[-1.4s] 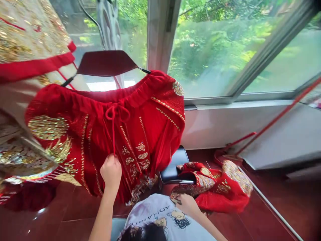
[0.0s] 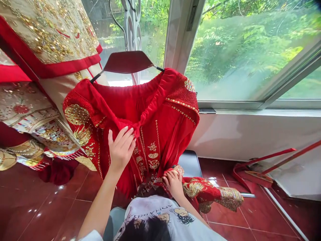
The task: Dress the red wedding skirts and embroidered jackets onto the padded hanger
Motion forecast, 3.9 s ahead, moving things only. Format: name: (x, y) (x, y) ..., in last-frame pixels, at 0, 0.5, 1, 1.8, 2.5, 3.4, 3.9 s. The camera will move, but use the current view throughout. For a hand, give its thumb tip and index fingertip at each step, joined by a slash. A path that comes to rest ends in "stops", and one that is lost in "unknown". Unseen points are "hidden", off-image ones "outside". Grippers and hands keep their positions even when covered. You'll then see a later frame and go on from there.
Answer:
red jacket with gold wing embroidery: (203, 191) (192, 188) (214, 205) stops
red skirt with gold trim: (138, 134) (136, 133) (140, 137) (140, 144) (138, 142) (139, 145) (131, 141)
left hand: (134, 141)/(136, 138) (147, 163)/(152, 159) (138, 132)/(137, 130) (138, 137)/(138, 137) (138, 135)/(139, 137) (111, 112)/(91, 94) (42, 106)/(42, 97)
right hand: (166, 176)/(165, 175) (220, 185)/(233, 199) (218, 155)/(222, 155) (140, 137)/(139, 143) (142, 138)/(143, 143) (168, 105)/(183, 92) (188, 87)/(180, 83)

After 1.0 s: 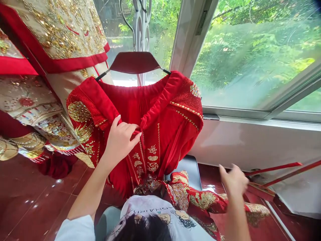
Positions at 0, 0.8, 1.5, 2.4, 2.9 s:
red skirt with gold trim: (140, 137) (140, 145) (139, 142) (139, 146) (131, 141)
left hand: (138, 132)/(138, 130) (138, 138)/(139, 138) (138, 136)/(140, 137) (113, 111)/(95, 91) (45, 99)/(45, 91)
right hand: (218, 162)/(223, 162) (141, 137)/(139, 143) (143, 139)/(143, 144) (171, 107)/(188, 95) (193, 90)/(185, 86)

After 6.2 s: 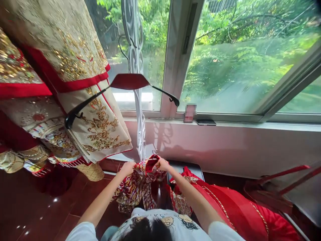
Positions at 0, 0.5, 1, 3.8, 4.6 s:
black hanger with red pad: (130, 81) (130, 81) hidden (143, 122) hidden
red jacket with gold and silver embroidery: (142, 184) (143, 167) (142, 149) (140, 191) (140, 133)
red skirt with gold and silver embroidered panels: hidden hidden (139, 206) hidden (150, 192)
black hanger with red pad: (152, 163) (153, 133) (141, 84) (143, 154) (130, 74)
left hand: (138, 169)/(136, 166) (104, 143)/(113, 132) (102, 103)/(100, 93) (67, 174)/(63, 149) unknown

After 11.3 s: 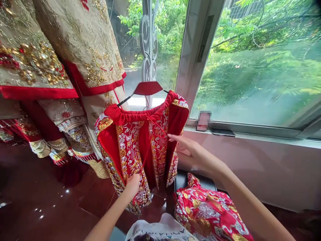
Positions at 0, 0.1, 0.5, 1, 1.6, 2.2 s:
red skirt with gold and silver embroidered panels: (140, 147) (141, 148) (146, 152) (150, 153) (148, 147) (143, 147)
right hand: (176, 151)/(167, 135) (167, 138)/(160, 119) (153, 134)/(154, 131) (185, 134)/(200, 146) (146, 123)/(146, 127) (156, 150)/(158, 152)

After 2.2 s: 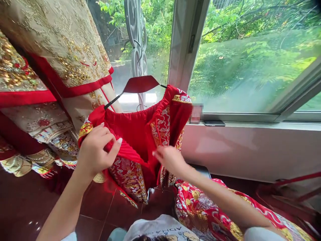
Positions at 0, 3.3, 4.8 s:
red skirt with gold and silver embroidered panels: (140, 151) (152, 197) hidden
black hanger with red pad: (141, 84) (141, 84) (197, 118)
left hand: (123, 136)/(120, 140) (143, 180)/(142, 179) unknown
right hand: (155, 151)/(157, 152) (147, 124)/(139, 120) (222, 121)/(205, 105)

